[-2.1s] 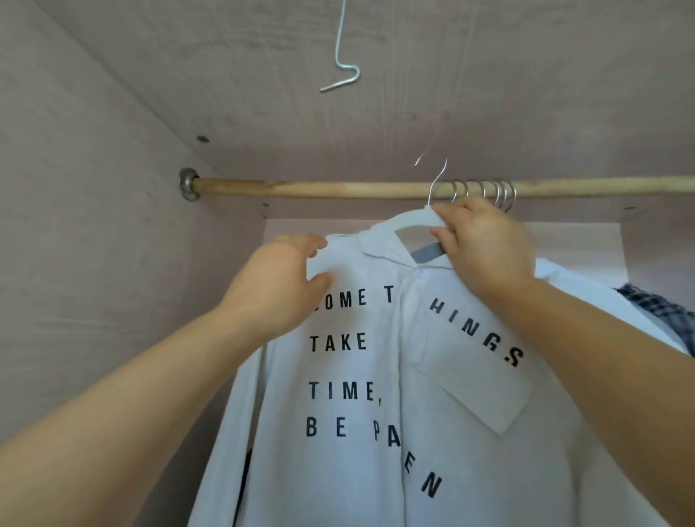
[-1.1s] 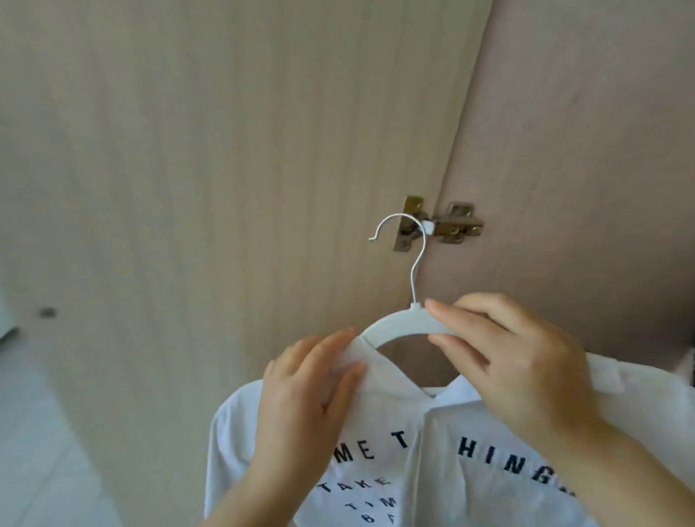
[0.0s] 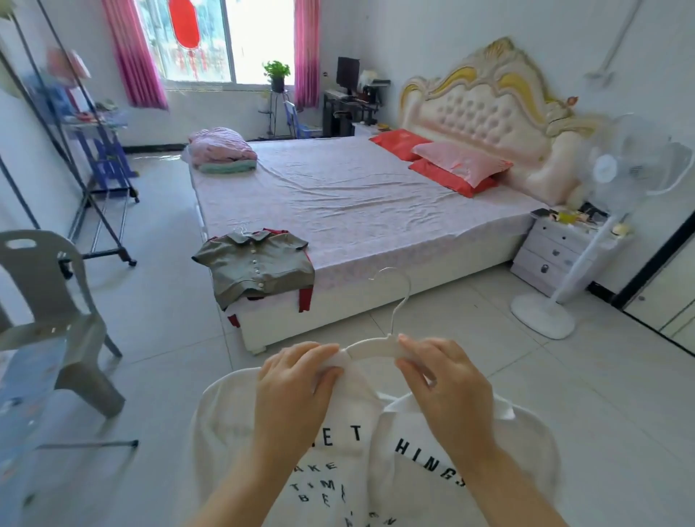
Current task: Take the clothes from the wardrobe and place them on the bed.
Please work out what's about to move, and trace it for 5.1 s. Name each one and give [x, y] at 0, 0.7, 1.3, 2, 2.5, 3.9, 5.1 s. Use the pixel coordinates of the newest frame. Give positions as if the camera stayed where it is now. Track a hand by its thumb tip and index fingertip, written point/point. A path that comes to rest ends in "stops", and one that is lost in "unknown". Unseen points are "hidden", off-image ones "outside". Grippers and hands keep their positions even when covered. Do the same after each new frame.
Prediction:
white shirt with black lettering on hanger: [371, 467] [306, 271] [263, 219] [253, 205] [255, 217] hidden hidden
left hand: [334, 372]/[335, 352] [269, 237]/[266, 226] [241, 198]/[239, 190] [231, 193]/[228, 185] [236, 205]/[230, 201] [414, 356]/[448, 360] unknown
right hand: [398, 367]/[400, 341] [303, 223]/[300, 210] [265, 189]/[262, 179] [248, 186]/[244, 180] [263, 211]/[263, 209] [396, 448]/[427, 473] unknown

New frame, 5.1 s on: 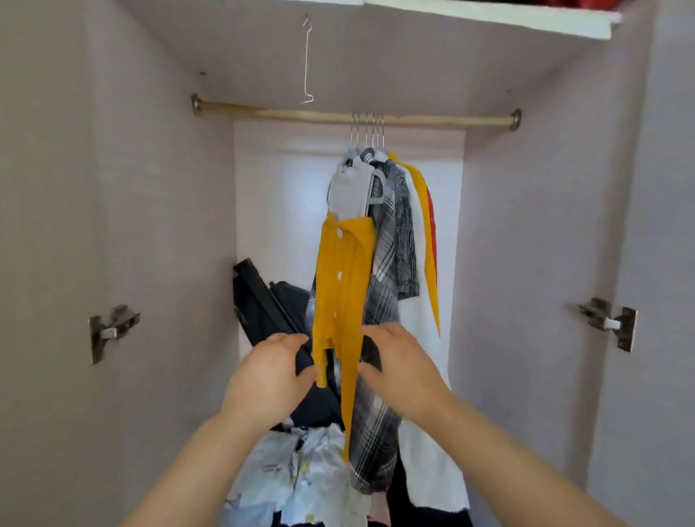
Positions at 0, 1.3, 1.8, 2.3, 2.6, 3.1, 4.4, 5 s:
yellow and white knit top on hanger: [345, 272] [365, 248] [344, 230] [278, 315] [240, 434] outside hidden hidden
left hand: [319, 357]/[308, 320] [307, 187]/[301, 168] [304, 159]/[295, 137] [250, 246]/[242, 231] [216, 357]/[205, 343] outside unknown
right hand: [355, 357]/[353, 324] [359, 162]/[363, 147] [347, 141]/[348, 130] [274, 224]/[268, 213] [239, 322]/[230, 313] outside unknown

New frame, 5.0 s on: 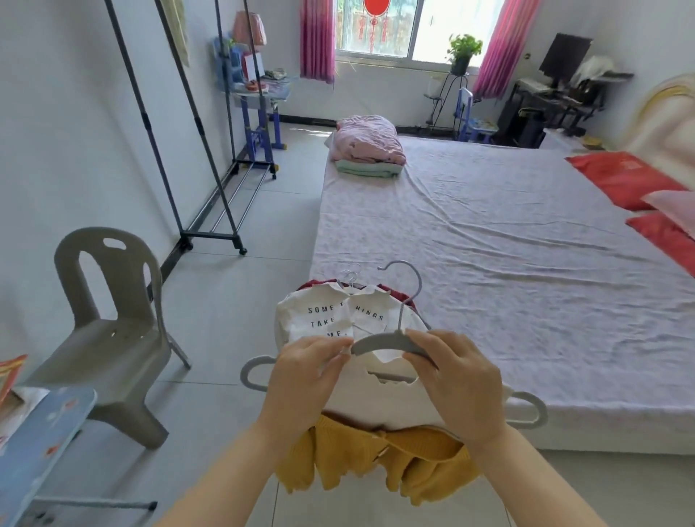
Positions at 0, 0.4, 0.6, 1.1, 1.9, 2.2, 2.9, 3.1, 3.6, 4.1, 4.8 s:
yellow and white knit top on hanger: [380, 435] [370, 355] [366, 334] [353, 343] [361, 363] stops
left hand: [344, 355]/[351, 338] [343, 251]/[347, 242] [342, 235]/[346, 229] [329, 257]/[328, 250] [382, 268]/[393, 270] [456, 352]/[479, 353] unknown
right hand: [409, 344]/[412, 332] [382, 244]/[385, 236] [374, 232]/[375, 224] [367, 258]/[365, 251] [444, 321]/[446, 320] [501, 465]/[524, 466] unknown

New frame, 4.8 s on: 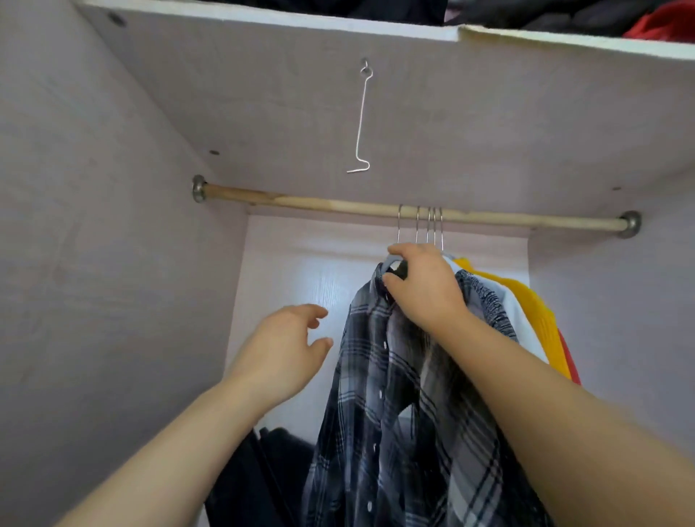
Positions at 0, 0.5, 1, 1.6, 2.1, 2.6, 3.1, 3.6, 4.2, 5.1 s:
black and gray plaid shirt on hanger: [402, 407] [404, 379] [375, 357] outside hidden hidden hidden hidden hidden hidden
left hand: [330, 326]/[328, 294] [340, 308]/[339, 281] [327, 267]/[320, 238] outside unknown
right hand: [388, 271]/[387, 243] [410, 260]/[418, 242] [396, 234]/[397, 217] [228, 512]/[215, 483] unknown

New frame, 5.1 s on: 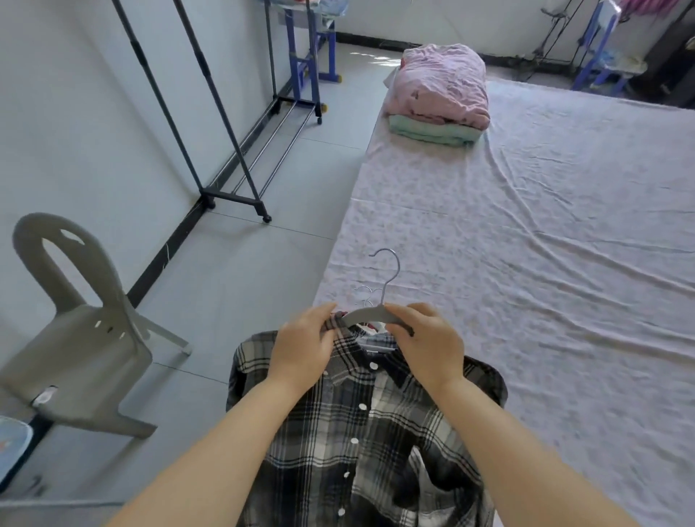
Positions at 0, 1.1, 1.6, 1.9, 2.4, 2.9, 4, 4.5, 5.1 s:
black and gray plaid shirt on hanger: [358, 435] [369, 334] stops
left hand: [335, 328]/[338, 300] [393, 388]/[408, 362] outside unknown
right hand: [390, 319]/[387, 299] [450, 454]/[466, 430] outside unknown

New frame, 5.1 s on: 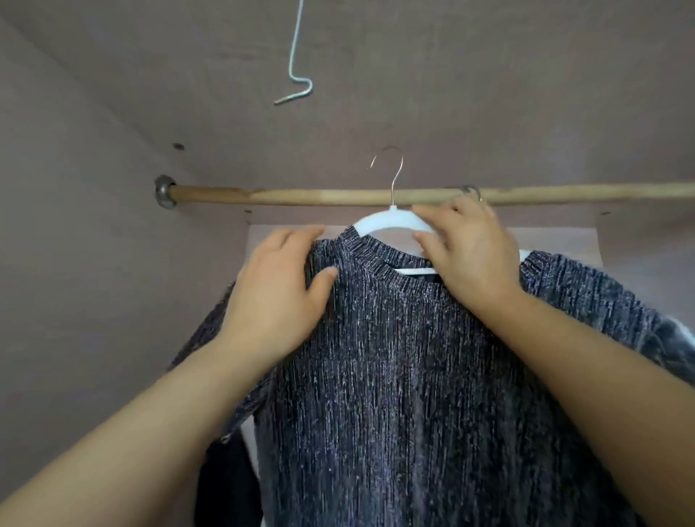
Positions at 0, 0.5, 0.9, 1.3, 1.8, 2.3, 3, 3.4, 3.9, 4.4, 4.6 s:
dark gray heathered top on hanger: [407, 391] outside hidden hidden hidden hidden hidden hidden hidden hidden hidden
left hand: [330, 261]/[318, 216] outside unknown
right hand: [415, 227]/[412, 202] outside unknown

